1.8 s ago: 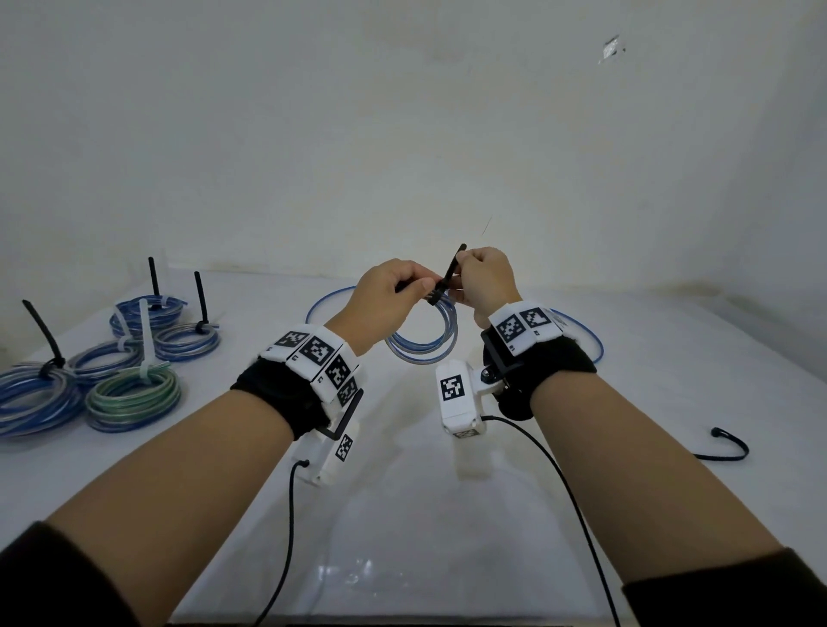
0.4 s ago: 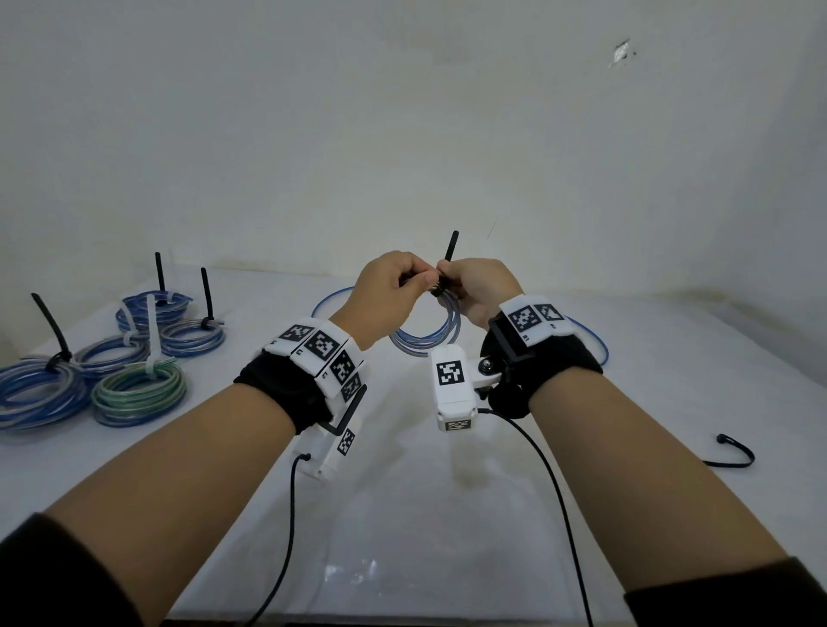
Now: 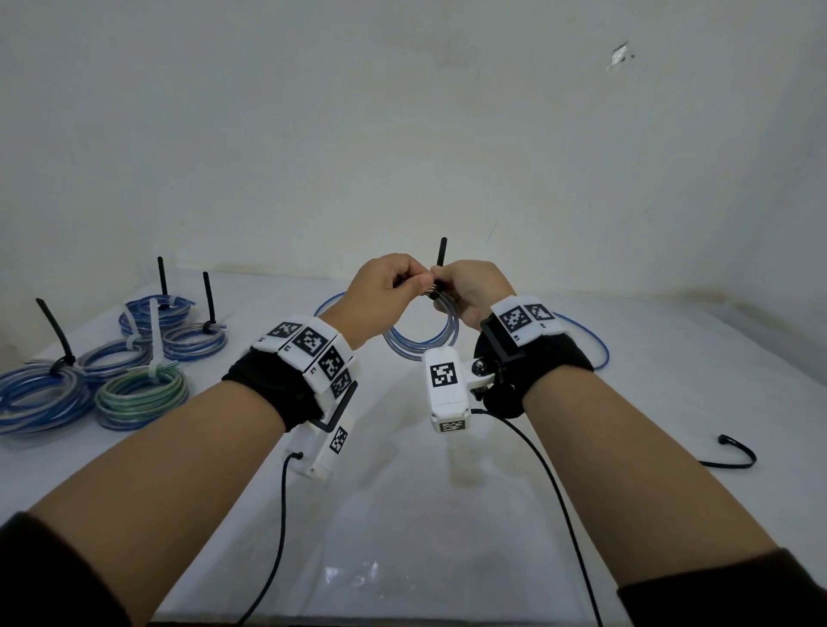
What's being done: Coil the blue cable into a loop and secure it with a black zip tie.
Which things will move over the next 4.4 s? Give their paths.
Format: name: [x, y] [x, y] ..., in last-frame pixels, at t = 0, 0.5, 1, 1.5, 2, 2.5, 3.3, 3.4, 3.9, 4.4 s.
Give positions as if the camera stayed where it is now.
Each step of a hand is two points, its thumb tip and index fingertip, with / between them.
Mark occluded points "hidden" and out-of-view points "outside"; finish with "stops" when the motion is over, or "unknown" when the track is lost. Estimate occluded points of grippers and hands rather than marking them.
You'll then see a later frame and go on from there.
coiled blue cable with black zip tie: [421, 326] [403, 288] [334, 285] [233, 294] [188, 316] stops
blue cable: [579, 326] [579, 326] [579, 326] [579, 326] [579, 326] [579, 326] [475, 284] [477, 286] [472, 286] [511, 321]
left hand: [426, 274]/[430, 281] [372, 243]/[370, 248] [313, 263]/[326, 267] [190, 250]/[205, 272] [128, 250]/[141, 255] [235, 253]/[239, 262] [321, 287]/[327, 299] [331, 282]/[336, 288] [373, 239]/[396, 239] [342, 205]/[354, 204]
right hand: [431, 275]/[431, 277] [416, 264]/[417, 266] [362, 272]/[359, 269] [267, 295]/[261, 304] [200, 317]/[202, 317] [286, 319]/[295, 317] [327, 295]/[332, 287] [332, 289]/[340, 281] [401, 250]/[390, 216] [381, 309]/[350, 293]

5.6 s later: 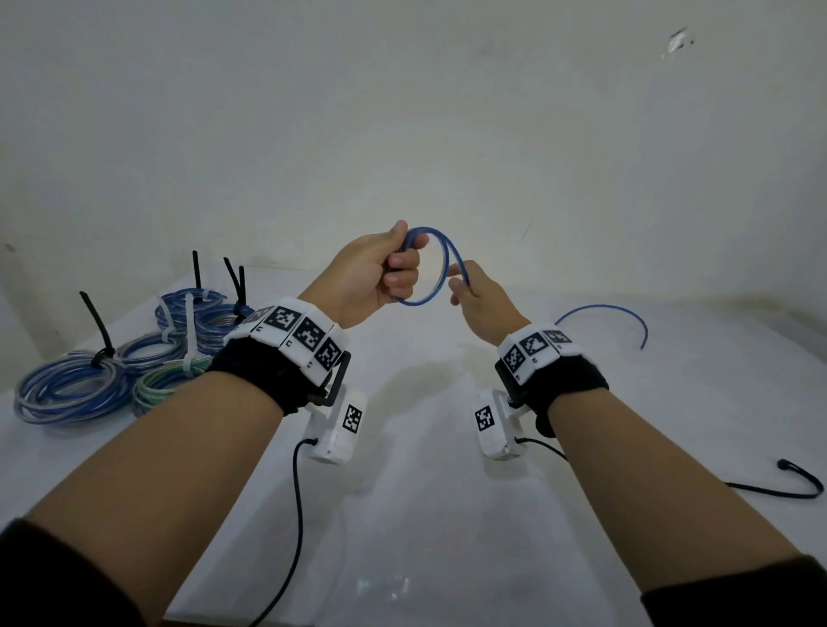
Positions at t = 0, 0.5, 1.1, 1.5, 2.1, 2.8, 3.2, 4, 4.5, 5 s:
blue cable: [446, 259] [456, 223] [432, 249] [486, 287] [444, 301] [397, 242] [434, 253] [468, 309] [464, 302] [454, 256]
left hand: [401, 221]/[424, 243] [393, 215]/[424, 220] [452, 260]/[448, 273] [446, 274]/[449, 303] [431, 249]/[433, 281] [377, 210]/[389, 216] [450, 267]/[446, 273] [462, 269]/[460, 296] [451, 256]/[457, 284] [431, 228]/[446, 236]
right hand: [455, 276]/[446, 274] [500, 288]/[490, 287] [462, 290]/[455, 307] [475, 287]/[476, 286] [478, 259]/[460, 262] [469, 329]/[470, 324] [472, 318]/[457, 316] [502, 269]/[522, 285] [507, 276]/[493, 286] [479, 308]/[459, 299]

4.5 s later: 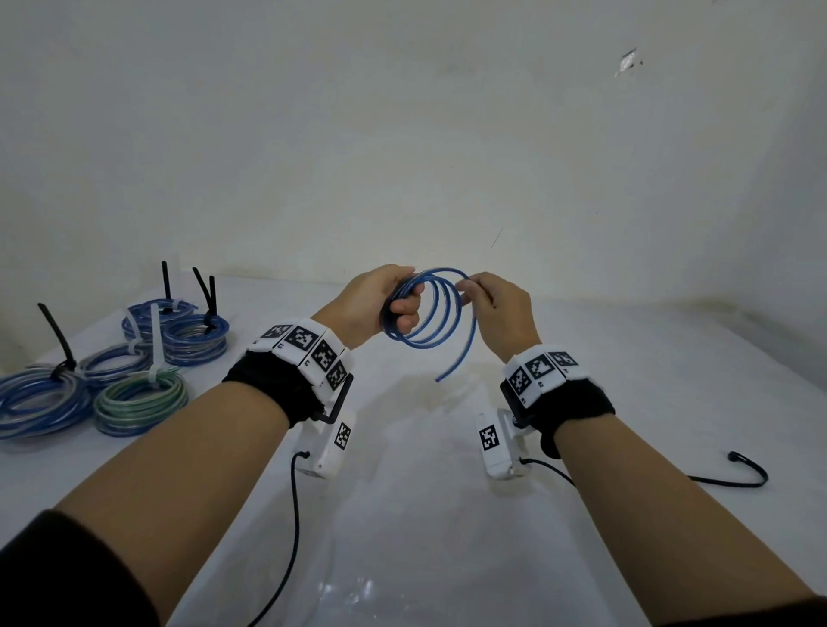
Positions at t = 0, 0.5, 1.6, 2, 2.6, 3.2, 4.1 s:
blue cable: [426, 308] [414, 263] [451, 253] [489, 319] [560, 337] [734, 401] [671, 383]
black zip tie: [742, 481] [742, 481] [742, 481] [742, 481] [742, 481] [742, 481] [726, 398]
left hand: [413, 264]/[419, 291] [394, 237]/[408, 244] [422, 216]/[440, 248] [482, 244]/[492, 294] [560, 287]/[570, 319] [724, 353]/[730, 379] [679, 347]/[677, 370]
right hand: [470, 282]/[458, 292] [444, 314]/[424, 305] [486, 279]/[499, 283] [503, 279]/[496, 269] [580, 296]/[579, 300] [763, 389]/[762, 406] [695, 402]/[700, 409]

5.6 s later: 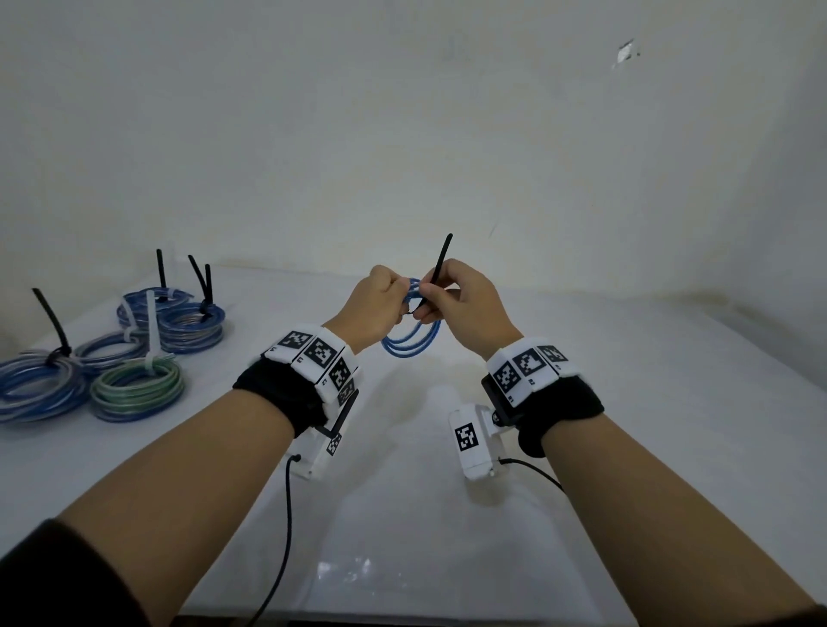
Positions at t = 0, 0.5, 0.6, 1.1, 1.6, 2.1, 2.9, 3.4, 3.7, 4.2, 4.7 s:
blue cable: [411, 321] [402, 320] [404, 322] [406, 317] [404, 315] [406, 317] [411, 317] [420, 337] stops
black zip tie: [437, 269] [422, 273] [422, 275] [431, 274] [416, 290] [417, 291] [426, 287] [444, 285] [435, 275] [444, 271] [437, 267]
left hand: [403, 276]/[403, 284] [384, 281]/[384, 282] [385, 281]/[391, 289] [391, 271]/[392, 282] [395, 267]/[398, 280] [399, 271]/[399, 285] [410, 279]/[407, 289] [425, 288]/[428, 303] [418, 285]/[427, 293] [431, 279]/[432, 291] [428, 285]/[428, 296]
right hand: [426, 285]/[425, 286] [417, 280]/[411, 278] [416, 281]/[409, 280] [438, 262]/[429, 287] [426, 286]/[425, 295] [425, 286]/[421, 297] [430, 276]/[419, 274] [459, 258]/[457, 261] [431, 264]/[431, 274] [440, 256]/[442, 271] [427, 276]/[427, 277]

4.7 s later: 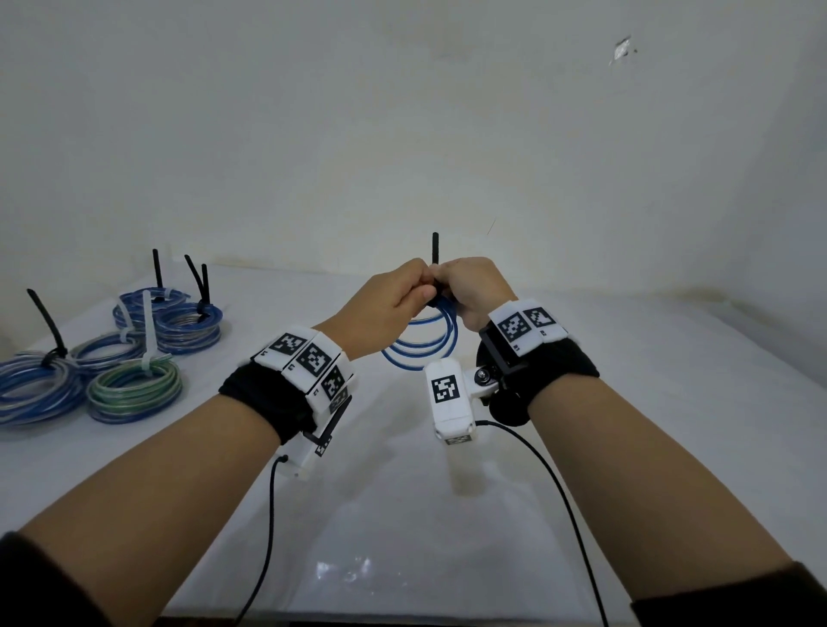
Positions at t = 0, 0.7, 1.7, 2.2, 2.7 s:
blue cable: [420, 334] [395, 326] [246, 297] [234, 331] [221, 358]
black zip tie: [435, 265] [409, 259] [248, 249] [226, 290] [224, 323]
left hand: [427, 283]/[427, 294] [398, 276]/[400, 281] [230, 260]/[246, 269] [187, 277]/[181, 293] [187, 314]/[193, 311]
right hand: [426, 274]/[426, 275] [405, 260]/[406, 267] [249, 276]/[251, 279] [258, 323]/[254, 335] [232, 354]/[246, 352]

